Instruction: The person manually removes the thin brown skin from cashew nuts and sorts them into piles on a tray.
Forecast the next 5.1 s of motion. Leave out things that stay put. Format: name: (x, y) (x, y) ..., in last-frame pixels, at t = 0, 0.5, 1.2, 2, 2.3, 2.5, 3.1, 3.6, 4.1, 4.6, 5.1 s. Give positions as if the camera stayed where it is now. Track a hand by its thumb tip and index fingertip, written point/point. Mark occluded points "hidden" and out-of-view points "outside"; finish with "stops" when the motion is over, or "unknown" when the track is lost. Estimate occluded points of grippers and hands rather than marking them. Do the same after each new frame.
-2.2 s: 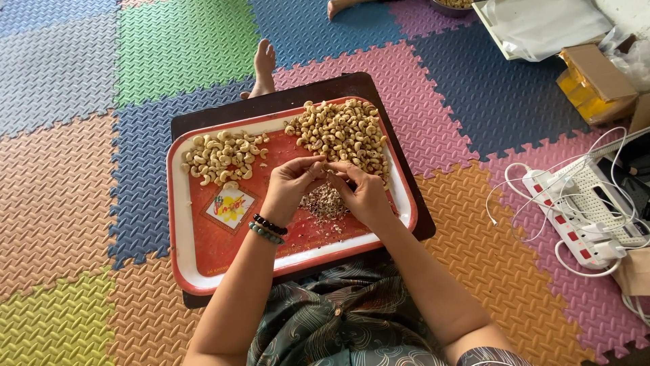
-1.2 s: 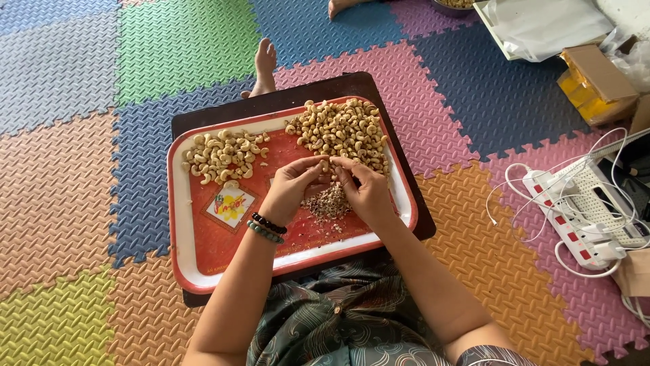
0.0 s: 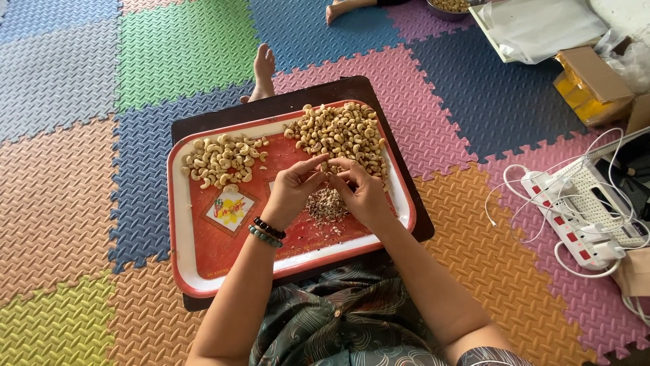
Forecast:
cashew nut: (325, 167) (327, 169) (268, 166) hidden hidden hidden hidden hidden hidden hidden hidden
left hand: (324, 174)/(324, 154) (323, 172)/(325, 162) (312, 172)/(312, 162) (312, 167)/(316, 159) (316, 171)/(320, 162) (316, 172)/(319, 162) (321, 168)/(322, 160) (318, 164)/(319, 155) (324, 173)/(322, 155) stops
right hand: (331, 176)/(329, 162) (334, 174)/(329, 166) (347, 166)/(342, 157) (335, 175)/(332, 168) (330, 180)/(327, 173) (330, 180)/(326, 172) (331, 176)/(328, 171) (336, 171)/(331, 164) (331, 174)/(329, 163) (332, 173)/(329, 167) (333, 176)/(331, 161)

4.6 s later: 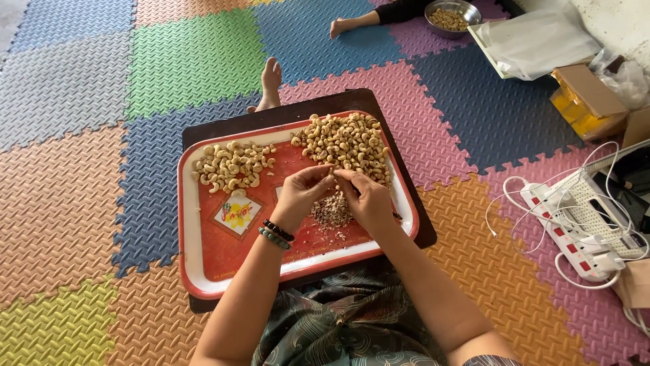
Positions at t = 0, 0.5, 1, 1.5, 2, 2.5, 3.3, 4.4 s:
cashew nut: (332, 174) (334, 174) (333, 175) (332, 177) (261, 164) hidden hidden hidden
cashew nut: hidden hidden hidden hidden hidden (312, 156) (331, 173) (333, 177)
left hand: (329, 179)/(328, 167) (330, 181)/(328, 166) (335, 182)/(329, 172) (334, 185)/(329, 173) (302, 162)/(306, 157) (316, 170)/(314, 156) (326, 177)/(327, 163) (333, 184)/(331, 173)

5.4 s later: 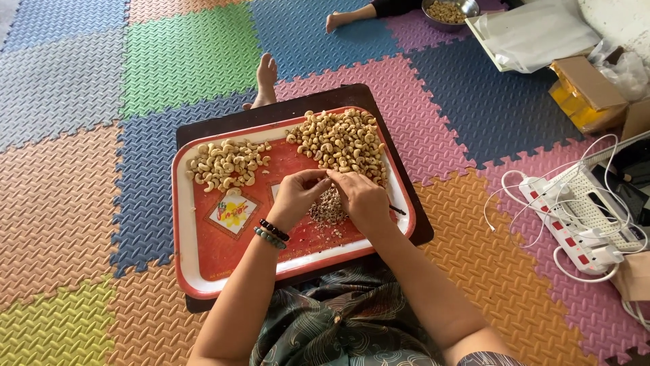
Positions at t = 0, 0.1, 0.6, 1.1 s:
small dark-handled peeling knife: (365, 193) (365, 193) (351, 189) (351, 189)
left hand: (329, 183)/(325, 174) (329, 182)/(325, 171) (316, 171)/(322, 165) (312, 167)/(316, 161)

